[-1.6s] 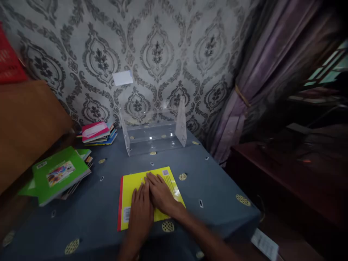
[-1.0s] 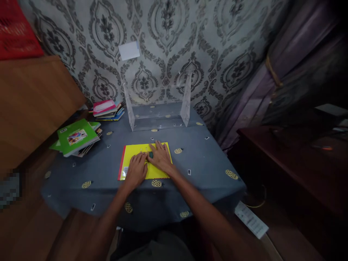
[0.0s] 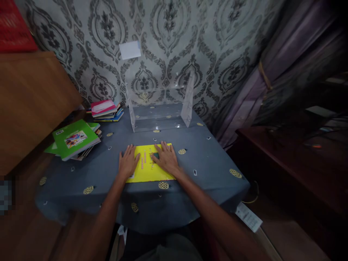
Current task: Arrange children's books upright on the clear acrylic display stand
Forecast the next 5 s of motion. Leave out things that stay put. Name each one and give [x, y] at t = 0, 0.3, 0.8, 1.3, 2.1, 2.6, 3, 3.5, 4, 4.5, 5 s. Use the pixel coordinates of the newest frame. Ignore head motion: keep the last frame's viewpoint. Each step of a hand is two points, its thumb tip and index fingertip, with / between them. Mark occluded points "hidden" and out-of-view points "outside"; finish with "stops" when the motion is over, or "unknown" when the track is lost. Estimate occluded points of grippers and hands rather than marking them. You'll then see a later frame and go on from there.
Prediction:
yellow children's workbook: [149, 162] [149, 162] [149, 162] [149, 162] [149, 162] [149, 162] [149, 162] [149, 162] [152, 176] [154, 174] [150, 147]
left hand: [137, 154]/[136, 147] [137, 154]/[136, 147] [162, 164]/[162, 155] [139, 163]/[138, 155] [127, 167]/[126, 149] [129, 164]/[130, 153] [153, 164]/[154, 155] [151, 171]/[149, 161] [157, 206]/[155, 174] [142, 188]/[151, 184] [134, 148]/[140, 150]
right hand: [151, 154]/[155, 145] [161, 155]/[165, 146] [163, 155]/[166, 147] [164, 156]/[166, 148] [131, 159]/[128, 152] [157, 158]/[156, 149] unknown

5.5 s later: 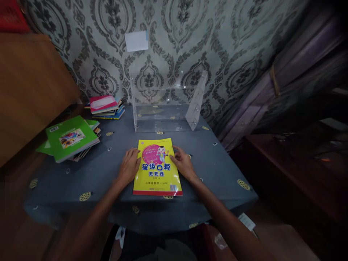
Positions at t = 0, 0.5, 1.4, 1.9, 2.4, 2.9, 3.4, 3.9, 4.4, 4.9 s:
left hand: [139, 157]/[141, 152] [140, 149]/[142, 144] [139, 149]/[140, 142] [140, 149]/[140, 143] [149, 147]/[150, 145] [167, 152]/[170, 147] [174, 185]/[180, 177] [173, 190]/[180, 184] [174, 187]/[180, 181] [173, 186]/[181, 179]
right hand: [169, 155]/[170, 146] [165, 151]/[163, 145] [163, 146]/[157, 141] [169, 143]/[163, 138] [172, 138]/[167, 134] [172, 138]/[168, 134] [172, 138]/[167, 135] [168, 140]/[163, 136] [145, 146]/[139, 141] [160, 141]/[155, 135]

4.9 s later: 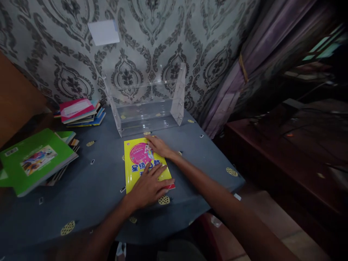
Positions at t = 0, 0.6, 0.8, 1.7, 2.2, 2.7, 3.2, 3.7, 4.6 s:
left hand: [168, 191]/[174, 181] [159, 164]/[164, 157] [166, 186]/[173, 178] [131, 180]/[133, 168] [129, 181]/[133, 168] [130, 174]/[132, 167] [127, 152]/[128, 144] [127, 153]/[130, 150] [131, 150]/[131, 148]
right hand: [147, 143]/[142, 138] [159, 146]/[153, 140] [158, 147]/[153, 140] [161, 180]/[156, 168] [153, 207]/[148, 186] [165, 180]/[158, 176] [150, 145]/[149, 138] [157, 157]/[151, 149] [157, 156]/[158, 145]

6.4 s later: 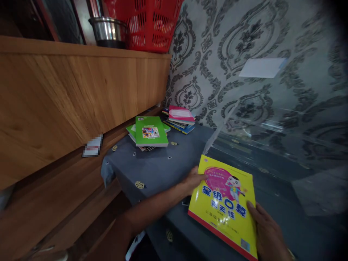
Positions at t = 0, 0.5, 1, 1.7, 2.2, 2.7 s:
yellow children's workbook: [223, 199] [224, 201] [242, 196] [256, 201] [256, 202] [251, 195]
left hand: [214, 178]/[208, 172] [213, 179]/[208, 173] [218, 173]/[218, 171] [224, 182]/[224, 178] [226, 180]/[220, 180] [225, 176]/[221, 176]

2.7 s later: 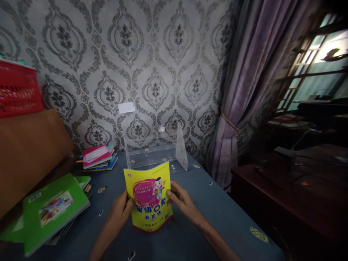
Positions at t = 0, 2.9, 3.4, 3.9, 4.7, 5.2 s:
yellow children's workbook: [150, 197] [138, 117] stops
right hand: [166, 192]/[161, 188] [149, 118]/[149, 114] [149, 123]/[148, 120] [148, 123]/[147, 120] [151, 123]/[150, 120] [150, 123]/[150, 120]

